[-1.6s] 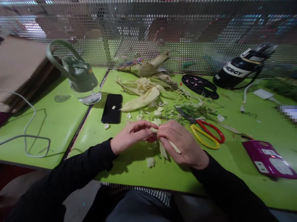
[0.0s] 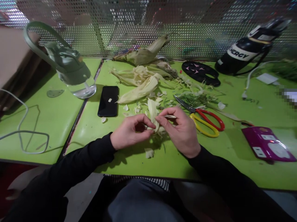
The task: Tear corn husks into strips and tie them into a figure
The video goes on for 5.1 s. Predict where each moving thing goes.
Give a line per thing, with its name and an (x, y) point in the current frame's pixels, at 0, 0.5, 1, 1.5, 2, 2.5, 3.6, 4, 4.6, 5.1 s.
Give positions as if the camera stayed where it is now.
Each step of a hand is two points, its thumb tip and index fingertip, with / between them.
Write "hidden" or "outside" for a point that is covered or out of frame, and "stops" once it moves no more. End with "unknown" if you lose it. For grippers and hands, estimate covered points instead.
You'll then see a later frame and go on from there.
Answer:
knotted pale corn husk strip figure: (155, 121) (149, 114) (155, 117) (155, 117) (151, 115) (152, 118) (148, 126) (146, 122) (148, 119) (149, 119)
left hand: (156, 133)/(152, 129) (151, 117)/(143, 117) (155, 121)/(150, 117) (153, 118)/(148, 121) (147, 119)/(148, 119) (150, 124)/(151, 125) (154, 124)/(149, 124) (155, 122)/(150, 123) (154, 122)/(150, 122) (157, 122)/(153, 121)
right hand: (155, 116)/(159, 116) (152, 119)/(162, 114) (155, 119)/(154, 121) (152, 121)/(150, 119) (155, 120)/(153, 118) (154, 121)/(155, 120) (155, 123)/(143, 124) (152, 124)/(147, 120) (155, 121)/(149, 117) (157, 122)/(154, 123)

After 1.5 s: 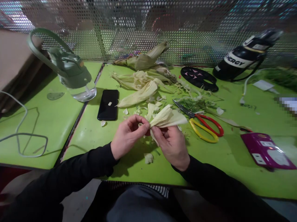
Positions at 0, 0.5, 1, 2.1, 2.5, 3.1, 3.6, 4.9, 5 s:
knotted pale corn husk strip figure: (155, 122) (151, 120) (152, 123) (148, 132) (145, 127) (148, 124) (149, 124) (153, 125) (152, 125)
left hand: (153, 124)/(147, 126) (147, 124)/(148, 124) (150, 129)/(150, 130) (153, 129)/(149, 129) (154, 127)/(149, 128) (153, 127)/(150, 127) (157, 128)/(153, 126) (155, 126)/(147, 126) (155, 125)/(147, 126)
right hand: (152, 126)/(150, 124) (154, 125)/(152, 123) (153, 126)/(154, 126) (154, 129)/(143, 129) (151, 129)/(146, 125) (155, 126)/(149, 122) (156, 128)/(154, 129) (157, 124)/(157, 124) (155, 128)/(155, 127)

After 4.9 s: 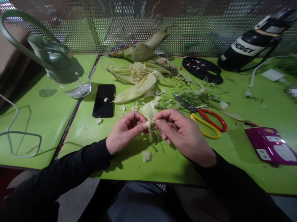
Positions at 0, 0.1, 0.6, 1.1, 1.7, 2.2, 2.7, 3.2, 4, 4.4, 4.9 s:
right hand: (155, 121)/(155, 120) (152, 124)/(153, 123) (153, 122)/(151, 124) (152, 125)/(151, 128) (153, 126)/(150, 130) (152, 125)/(152, 127) (154, 126)/(151, 131) (153, 125)/(152, 129) (152, 123)/(150, 121) (153, 123)/(150, 121) (153, 123)/(147, 122)

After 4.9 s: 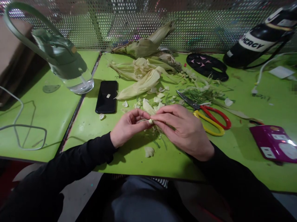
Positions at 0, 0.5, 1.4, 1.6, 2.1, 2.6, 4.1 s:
knotted pale corn husk strip figure: (151, 118) (150, 118) (162, 123) (163, 124) (159, 128) (150, 114) (162, 123)
left hand: (154, 121)/(149, 118) (155, 121)/(149, 120) (161, 127)/(149, 126) (160, 127)/(152, 126) (161, 131)/(159, 138) (145, 112)/(149, 120) (154, 130)/(161, 127)
right hand: (157, 119)/(151, 118) (157, 120)/(152, 120) (162, 109)/(164, 121) (163, 108)/(166, 120) (161, 111)/(160, 110) (158, 126)/(170, 136) (164, 111)/(161, 111)

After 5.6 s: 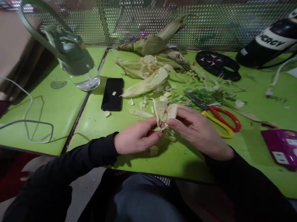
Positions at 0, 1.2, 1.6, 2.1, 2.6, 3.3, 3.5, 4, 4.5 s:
knotted pale corn husk strip figure: (161, 123) (159, 121) (157, 117) (159, 118) (163, 120) (164, 117) (161, 118) (159, 120) (160, 123)
left hand: (163, 132)/(163, 132) (158, 121)/(164, 130) (157, 118)/(158, 118) (160, 121)/(157, 112) (160, 124)/(157, 112) (159, 125)/(160, 116) (163, 127)/(162, 117) (164, 132)/(163, 125) (159, 134)/(164, 128)
right hand: (166, 116)/(164, 123) (170, 107)/(164, 109) (158, 121)/(158, 125) (156, 124)/(152, 113) (153, 126)/(154, 125) (163, 117)/(162, 112) (162, 116)/(161, 113) (158, 120)/(156, 116) (159, 123)/(158, 118)

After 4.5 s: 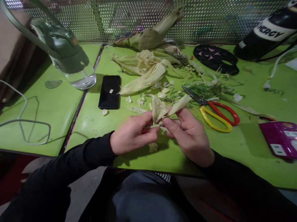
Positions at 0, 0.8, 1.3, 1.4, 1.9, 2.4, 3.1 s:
knotted pale corn husk strip figure: (159, 119) (157, 114) (156, 114) (158, 114) (161, 120) (154, 112) (154, 116)
left hand: (158, 130)/(162, 124) (160, 115)/(158, 119) (158, 118)/(155, 120) (157, 122)/(153, 123) (155, 124)/(157, 126) (152, 114)/(159, 114) (155, 109)/(159, 120)
right hand: (158, 120)/(157, 115) (155, 119)/(150, 123) (189, 110)/(168, 108) (180, 110)/(166, 111) (166, 112)/(166, 123) (156, 113)/(160, 120) (161, 110)/(168, 122)

